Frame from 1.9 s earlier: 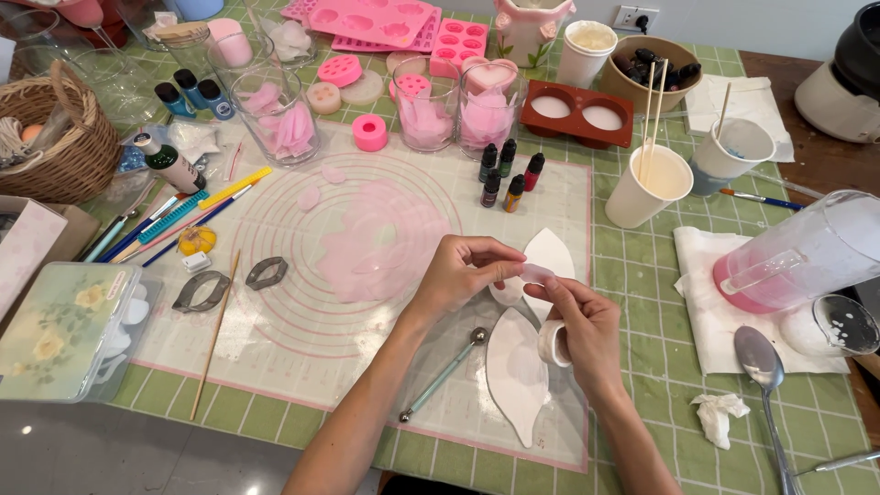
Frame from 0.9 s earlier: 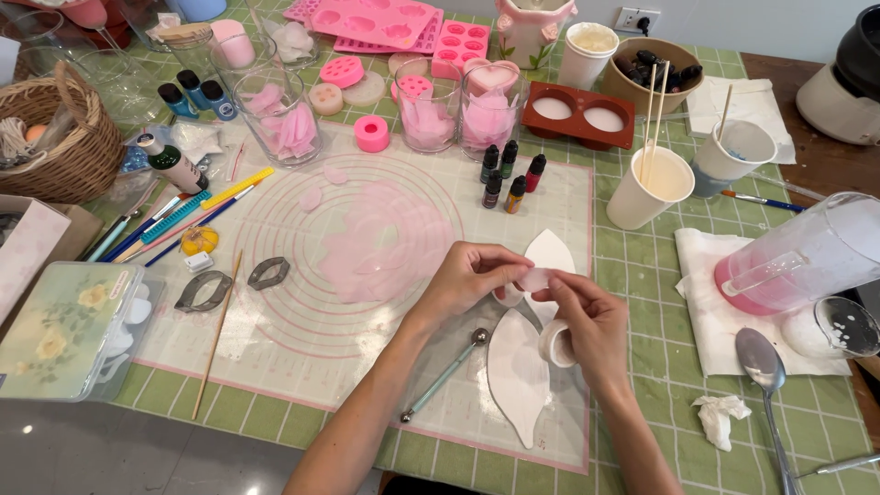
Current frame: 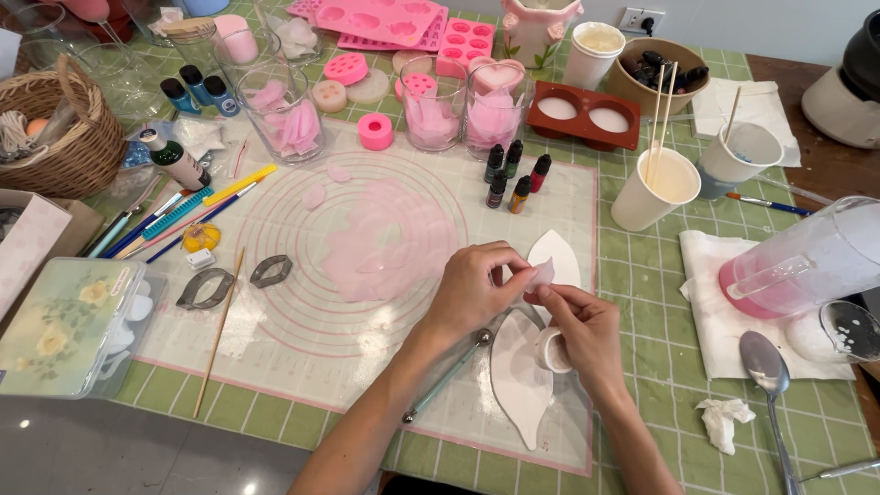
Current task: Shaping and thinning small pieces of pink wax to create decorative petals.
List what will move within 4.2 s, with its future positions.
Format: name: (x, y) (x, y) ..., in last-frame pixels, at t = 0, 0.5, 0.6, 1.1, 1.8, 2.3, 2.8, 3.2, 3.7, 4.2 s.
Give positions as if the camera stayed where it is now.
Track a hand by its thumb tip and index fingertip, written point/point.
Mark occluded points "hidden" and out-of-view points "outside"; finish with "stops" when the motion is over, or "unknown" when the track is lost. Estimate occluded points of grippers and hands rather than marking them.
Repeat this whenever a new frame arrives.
pink wax petal: (542, 274) (556, 273) (556, 273) (558, 270) (555, 273) (526, 251) (584, 314) (579, 316) (576, 319) (582, 325)
teal ball-tipped modelling tool: (447, 377) (447, 377) (447, 377) (447, 377) (447, 377) (447, 377) (447, 377) (441, 371) (539, 374) (542, 380)
left hand: (531, 273)/(526, 271) (537, 278)/(535, 278) (539, 282)/(536, 281) (544, 279)/(540, 270) (542, 276)/(537, 276) (513, 253)/(515, 258) (482, 347)/(462, 330) (424, 376)/(416, 374) (507, 375)/(515, 367) (512, 391)/(526, 372)
right hand: (545, 291)/(532, 291) (549, 289)/(541, 290) (550, 289)/(540, 290) (554, 286)/(543, 293) (561, 277)/(553, 277) (571, 275)/(552, 259) (615, 270)/(575, 247) (612, 270)/(563, 256) (611, 269)/(556, 256) (623, 268)/(554, 256)

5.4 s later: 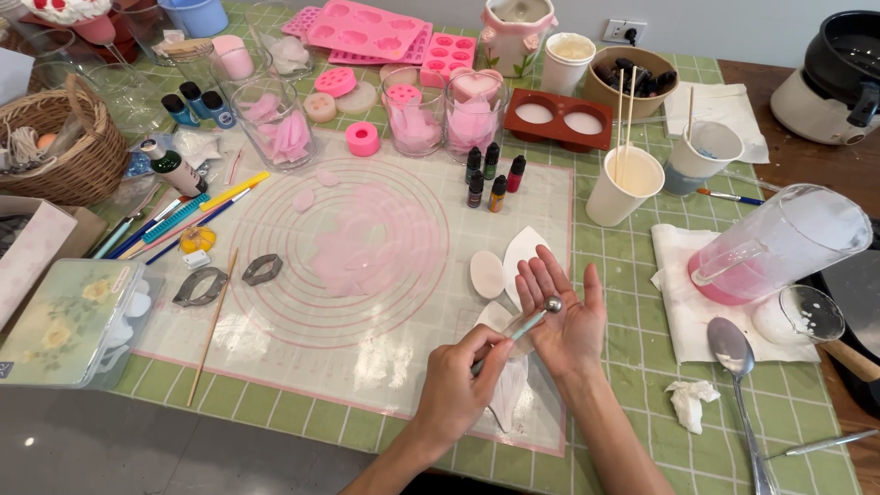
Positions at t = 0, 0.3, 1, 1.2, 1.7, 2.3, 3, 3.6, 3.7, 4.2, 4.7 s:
pink wax petal: (555, 313) (560, 313) (559, 308) (553, 309) (524, 292) (495, 274) (488, 272) (449, 215) (413, 202) (338, 178) (335, 170)
pink wax petal: (303, 201) (303, 201) (303, 201) (303, 201) (303, 201) (303, 201) (303, 201) (302, 193) (307, 197) (312, 173) (312, 164)
teal ball-tipped modelling tool: (514, 337) (530, 349) (449, 339) (420, 352) (416, 342) stops
left hand: (507, 346)/(503, 352) (529, 359)/(524, 356) (453, 344)/(450, 341) (420, 357)/(414, 355) (516, 309)/(506, 306) (496, 270)/(486, 274) (493, 276)/(486, 276) (299, 186)/(300, 185) (297, 197)/(297, 197) (318, 187)/(319, 190) (325, 179)/(325, 186)
right hand: (592, 265)/(540, 250) (600, 269)/(531, 256) (623, 264)/(553, 235) (627, 267)/(548, 231) (577, 267)/(502, 239) (507, 285)/(489, 276) (506, 289)/(490, 286) (482, 236)/(466, 243) (450, 220)/(434, 229) (369, 201)/(356, 204) (365, 193)/(354, 196)

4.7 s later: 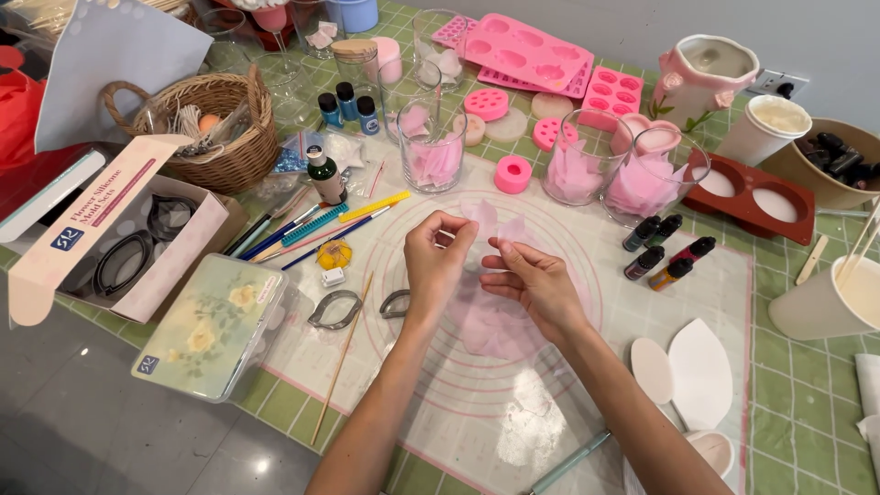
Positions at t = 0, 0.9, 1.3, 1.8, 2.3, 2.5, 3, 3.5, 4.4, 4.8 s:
pink wax petal: (510, 231) (504, 217) (494, 194) (491, 215) stops
pink wax petal: (484, 219) (474, 216) (455, 223) (446, 240) stops
small white oval mold half: (711, 454) (711, 454) (711, 454) (711, 454) (711, 454) (684, 476) (682, 463) (508, 365) (311, 372) (311, 372)
small white oval mold half: (652, 370) (652, 370) (652, 370) (652, 370) (652, 370) (652, 370) (581, 372) (508, 374) (318, 387) (318, 387)
left hand: (472, 224)/(469, 230) (463, 220)/(461, 225) (449, 226)/(443, 232) (441, 222)/(433, 223) (595, 331)/(592, 317) (671, 470)/(661, 418) (672, 482)/(683, 403) (498, 382)/(496, 333) (467, 352)/(466, 336) (492, 303)/(484, 297)
right hand: (510, 246)/(491, 243) (510, 233)/(493, 238) (496, 205)/(494, 214) (540, 188)/(546, 219) (742, 413)/(728, 407) (695, 431)/(681, 423) (695, 430)/(668, 420) (719, 440)/(693, 427) (701, 444)/(678, 431) (710, 439)/(686, 427)

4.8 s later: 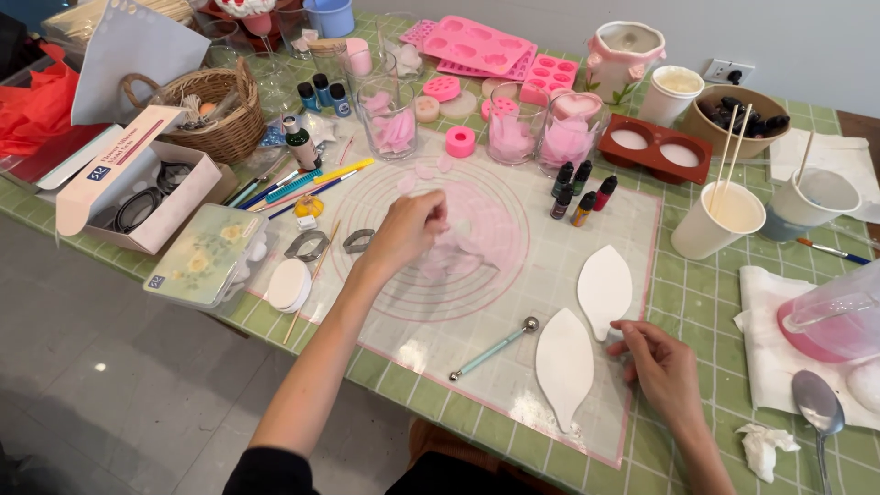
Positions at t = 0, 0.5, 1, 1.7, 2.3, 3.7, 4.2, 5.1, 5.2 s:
thin pink wax sheet: (461, 241) (495, 223) (560, 145) (680, 181) (765, 288) hidden hidden hidden hidden
left hand: (444, 228)/(436, 222) (507, 175)/(504, 166) (543, 164)/(542, 111) (684, 155)/(683, 142) (765, 322)/(805, 285) (601, 201)/(609, 188) (641, 223)/(645, 218) (814, 227)/(819, 229) (807, 226)/(812, 230)
right hand: (627, 332)/(612, 328) (504, 250)/(535, 203) (577, 143)/(560, 127) (756, 217)/(682, 193) (778, 274)/(756, 263) outside outside outside outside

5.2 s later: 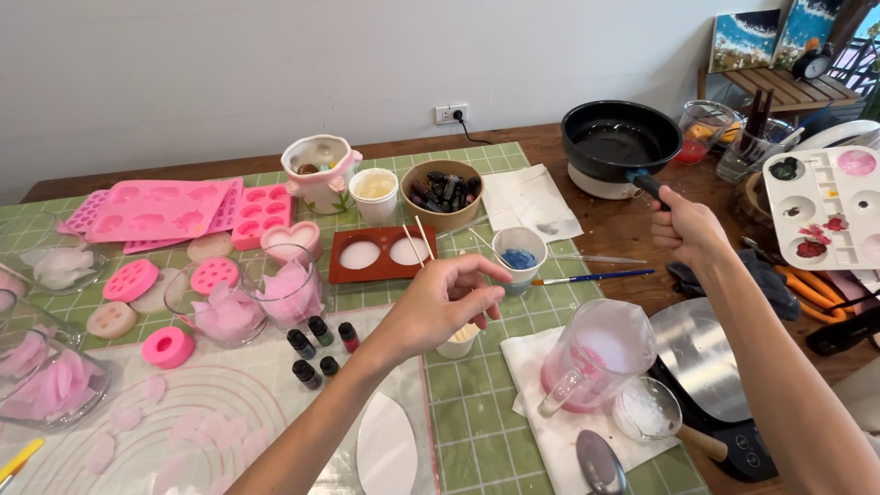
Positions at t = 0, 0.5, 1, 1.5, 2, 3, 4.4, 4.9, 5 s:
black frying pan: (622, 138) (591, 126) (586, 123) (577, 116) (554, 132) (559, 145) (452, 308) stops
white paper cup: (457, 341) (457, 341) (488, 250) outside stops
thin wooden sticks: (418, 241) (463, 279) hidden hidden hidden (451, 228) hidden (289, 473) (289, 473)
small glass cup with wooden handle: (645, 410) (645, 410) (645, 410) (645, 410) (645, 410) (645, 410) (708, 241) (589, 193) (588, 195)
left hand: (500, 294)/(509, 288) (470, 230)/(476, 229) (469, 222)/(467, 219) (463, 229)/(463, 223) (462, 228)/(466, 225) (434, 197)/(433, 189) (480, 202)/(480, 180) (406, 276)/(405, 253) (392, 281)/(394, 259)
right hand: (664, 185)/(661, 206) (640, 187)/(637, 209) (639, 198)/(636, 220) (634, 191)/(632, 214) (610, 197)/(608, 218) (589, 211)/(579, 236) (739, 261)/(748, 257) (612, 204)/(623, 201) (609, 208)/(622, 204)

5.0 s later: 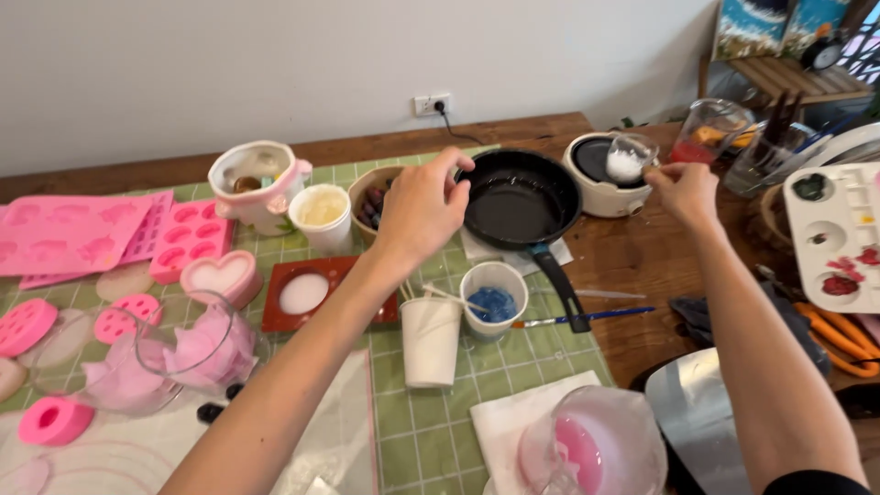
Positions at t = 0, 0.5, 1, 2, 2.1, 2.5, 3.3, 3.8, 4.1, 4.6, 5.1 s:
pink wax petal: hidden hidden hidden (243, 394) (238, 391) (248, 405) (418, 473) (416, 479) (417, 475) (417, 475) hidden
small glass cup with wooden handle: (628, 158) (601, 193) stops
white leaf-shaped veiner mold: (336, 448) (336, 448) (336, 448) (336, 448) (336, 448) (336, 448) (336, 448) (336, 448) (361, 434) (382, 427) outside
left hand: (464, 184)/(467, 167) (370, 257)/(374, 241) (238, 347)/(248, 337) (228, 405)/(227, 396) (231, 402)/(227, 391) (231, 400)/(226, 404) (416, 461)/(414, 452) (413, 458)/(408, 450) (410, 373)/(402, 372) (424, 346)/(417, 334) (397, 444)/(390, 430)
right hand: (647, 172)/(659, 171) (601, 181)/(592, 178) (452, 419)/(446, 408) (458, 438)/(451, 435) (459, 438)/(451, 435) (459, 440)/(451, 436) (447, 471)/(441, 460) outside/(427, 472) outside/(426, 473) (476, 386)/(472, 366) (444, 449)/(446, 430)

